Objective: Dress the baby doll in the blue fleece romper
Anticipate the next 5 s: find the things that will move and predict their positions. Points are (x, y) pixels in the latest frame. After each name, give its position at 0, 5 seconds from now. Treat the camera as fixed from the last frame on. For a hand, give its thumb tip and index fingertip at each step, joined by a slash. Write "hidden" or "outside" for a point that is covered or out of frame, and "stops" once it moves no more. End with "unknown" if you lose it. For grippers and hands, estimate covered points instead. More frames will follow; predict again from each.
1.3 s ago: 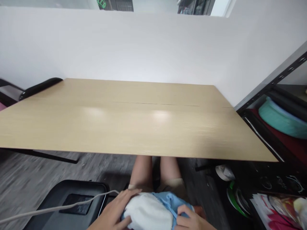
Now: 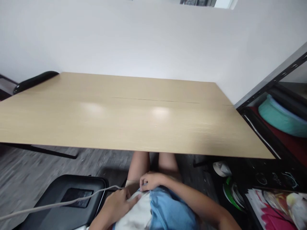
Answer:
baby doll in white clothes: (138, 212) (161, 154)
right hand: (140, 194)/(142, 191) (178, 141)/(178, 137)

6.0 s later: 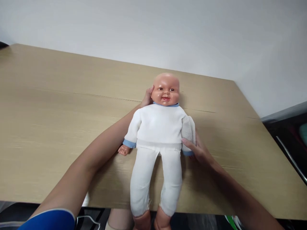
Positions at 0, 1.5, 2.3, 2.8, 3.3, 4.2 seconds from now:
baby doll in white clothes: (160, 137) (161, 123) (158, 139) stops
left hand: (149, 85)/(164, 89) (163, 83)/(169, 89) (216, 136)/(221, 135) outside outside/(164, 229) unknown
right hand: (181, 137)/(183, 123) (181, 134)/(185, 127) (199, 139)/(214, 122) outside/(197, 215) (186, 228)/(185, 220) unknown

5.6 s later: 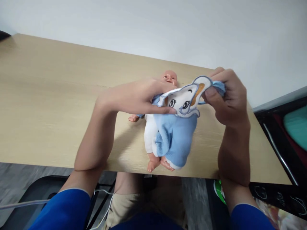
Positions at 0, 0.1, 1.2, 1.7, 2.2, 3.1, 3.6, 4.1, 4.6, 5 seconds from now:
blue fleece romper: (177, 128) (175, 125) (177, 113) (182, 107) (188, 111) (166, 141) (166, 127) (162, 145) (159, 146) (158, 144)
left hand: (177, 114)/(173, 108) (184, 111)/(178, 104) (173, 102)/(168, 109) (166, 121)/(155, 111) (180, 121)/(168, 112) (161, 137)/(160, 127) (163, 122)/(161, 120) (154, 144)/(153, 136) (149, 147)/(147, 147) (147, 145)/(147, 139)
right hand: (203, 92)/(201, 93) (189, 114)/(188, 102) (182, 132)/(180, 125) (186, 107)/(173, 96) (198, 115)/(181, 107) (167, 135)/(168, 130) (165, 122)/(168, 118) (161, 143)/(165, 143) (156, 148)/(157, 135) (156, 148)/(155, 131)

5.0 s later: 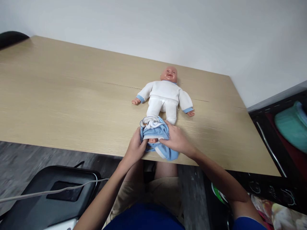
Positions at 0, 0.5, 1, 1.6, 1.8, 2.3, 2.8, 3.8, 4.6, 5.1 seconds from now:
blue fleece romper: (158, 134) (160, 124) (162, 125) (165, 129) (167, 128) (168, 129) (170, 127) (171, 123) (170, 135) (169, 138)
left hand: (148, 135)/(148, 130) (150, 122)/(151, 122) (152, 129)/(151, 115) (169, 123)/(164, 116) (170, 122)/(167, 114) (172, 126)/(171, 123) (171, 127)/(166, 123) (163, 133)/(167, 129) (169, 136)/(173, 129) (168, 135)/(173, 124)
right hand: (157, 138)/(156, 123) (159, 130)/(158, 122) (164, 130)/(162, 113) (172, 121)/(169, 113) (172, 126)/(170, 120) (176, 123)/(176, 123) (182, 114)/(178, 117) (184, 131)/(172, 123) (173, 141)/(178, 138) (173, 143)/(176, 141)

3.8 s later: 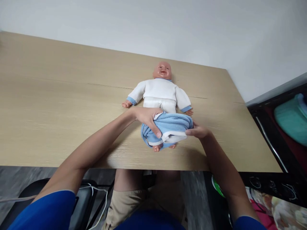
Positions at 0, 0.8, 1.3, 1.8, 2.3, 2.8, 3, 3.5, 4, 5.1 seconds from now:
blue fleece romper: (168, 128) (167, 139) (166, 142) (164, 142) (165, 131) (163, 130) (162, 130) (157, 125) (157, 127) (159, 118)
left hand: (159, 141)/(163, 134) (166, 142)/(170, 133) (165, 139)/(170, 126) (166, 139)/(171, 126) (164, 135)/(170, 122) (157, 138)/(157, 118) (147, 135)/(146, 125) (144, 110)/(145, 113) (143, 110)/(146, 110) unknown
right hand: (182, 137)/(169, 126) (171, 146)/(177, 142) (171, 147)/(174, 145) (174, 144)/(176, 138) (178, 134)/(180, 127) (176, 138)/(179, 128) (179, 120)/(180, 118) (170, 116)/(171, 117) (171, 119)/(171, 119) (173, 102)/(172, 106)

